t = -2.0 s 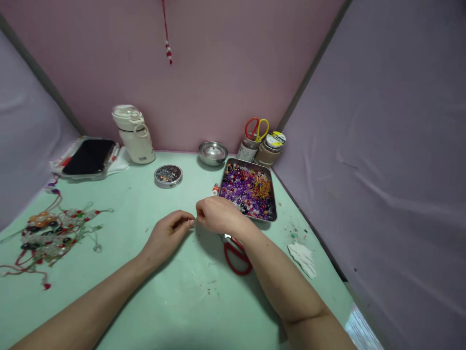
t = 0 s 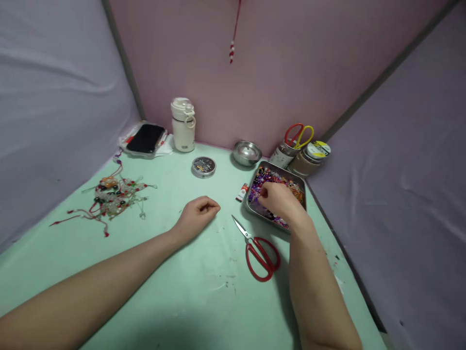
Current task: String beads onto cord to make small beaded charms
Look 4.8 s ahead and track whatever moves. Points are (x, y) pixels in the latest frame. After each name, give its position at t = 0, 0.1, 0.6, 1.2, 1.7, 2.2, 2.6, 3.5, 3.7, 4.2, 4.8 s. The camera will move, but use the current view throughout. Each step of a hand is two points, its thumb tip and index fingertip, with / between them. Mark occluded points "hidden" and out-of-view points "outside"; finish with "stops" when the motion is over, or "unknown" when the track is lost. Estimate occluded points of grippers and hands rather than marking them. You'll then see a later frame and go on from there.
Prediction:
right hand: (262, 198)/(260, 199) (253, 196)/(251, 196) (225, 208)/(228, 206) (224, 210)/(228, 207) (224, 211)/(227, 208) (224, 211)/(224, 209) (229, 211)/(225, 213) (230, 213)/(227, 217) (232, 211)/(228, 216) (260, 198)/(256, 198) (262, 204)/(259, 206)

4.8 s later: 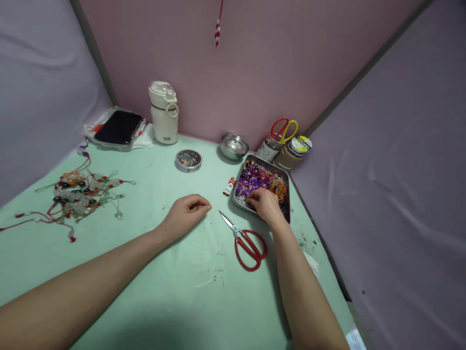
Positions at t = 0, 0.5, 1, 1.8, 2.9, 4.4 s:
right hand: (249, 198)/(246, 200) (249, 200)/(246, 202) (229, 202)/(228, 202) (215, 205)/(218, 201) (214, 206)/(218, 203) (219, 207)/(215, 208)

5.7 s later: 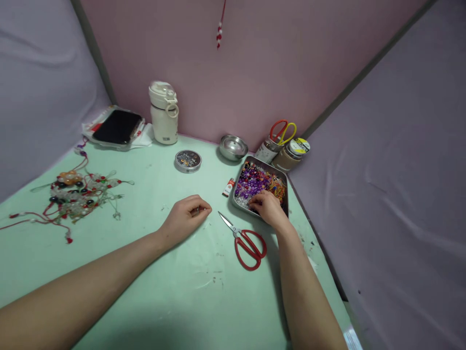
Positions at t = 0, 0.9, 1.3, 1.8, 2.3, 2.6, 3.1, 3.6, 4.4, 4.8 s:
right hand: (251, 204)/(249, 205) (256, 195)/(253, 196) (218, 205)/(217, 204) (217, 205)/(220, 202) (217, 207)/(219, 204) stops

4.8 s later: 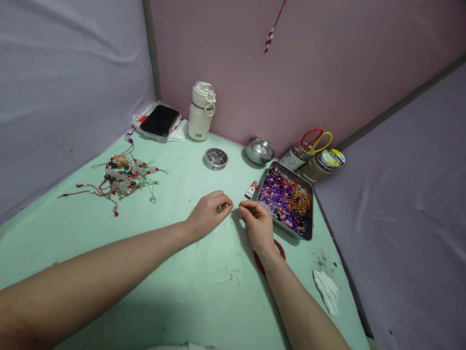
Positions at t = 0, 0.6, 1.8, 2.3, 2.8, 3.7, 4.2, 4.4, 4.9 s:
right hand: (240, 208)/(241, 204) (239, 208)/(238, 205) (245, 211)/(241, 206) (279, 196)/(276, 197) (269, 205)/(267, 207) (248, 212)/(249, 210) stops

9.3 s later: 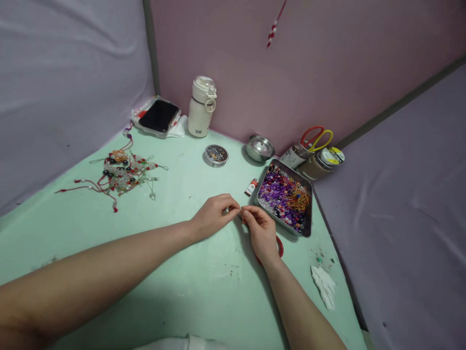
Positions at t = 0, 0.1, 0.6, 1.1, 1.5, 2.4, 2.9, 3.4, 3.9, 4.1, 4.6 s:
thin beading cord with small beads: (240, 209) (239, 209) (244, 210) (241, 207) (230, 192) (225, 187) (228, 189) (237, 203) (240, 205) stops
left hand: (238, 209)/(241, 214) (238, 209)/(242, 214) (241, 210)/(243, 213) (242, 206)/(240, 209) (231, 191)/(230, 191) (227, 185)/(225, 185) (229, 188)/(228, 189) (238, 198)/(236, 200) (242, 201)/(240, 203) stops
right hand: (244, 211)/(242, 208) (245, 211)/(241, 209) (252, 211)/(246, 210) (254, 211)/(250, 205) (235, 222)/(232, 220) (228, 232)/(226, 228) (244, 221)/(241, 220) (257, 213)/(253, 210) (258, 215)/(253, 215) (260, 215)/(256, 216) (261, 214)/(257, 216)

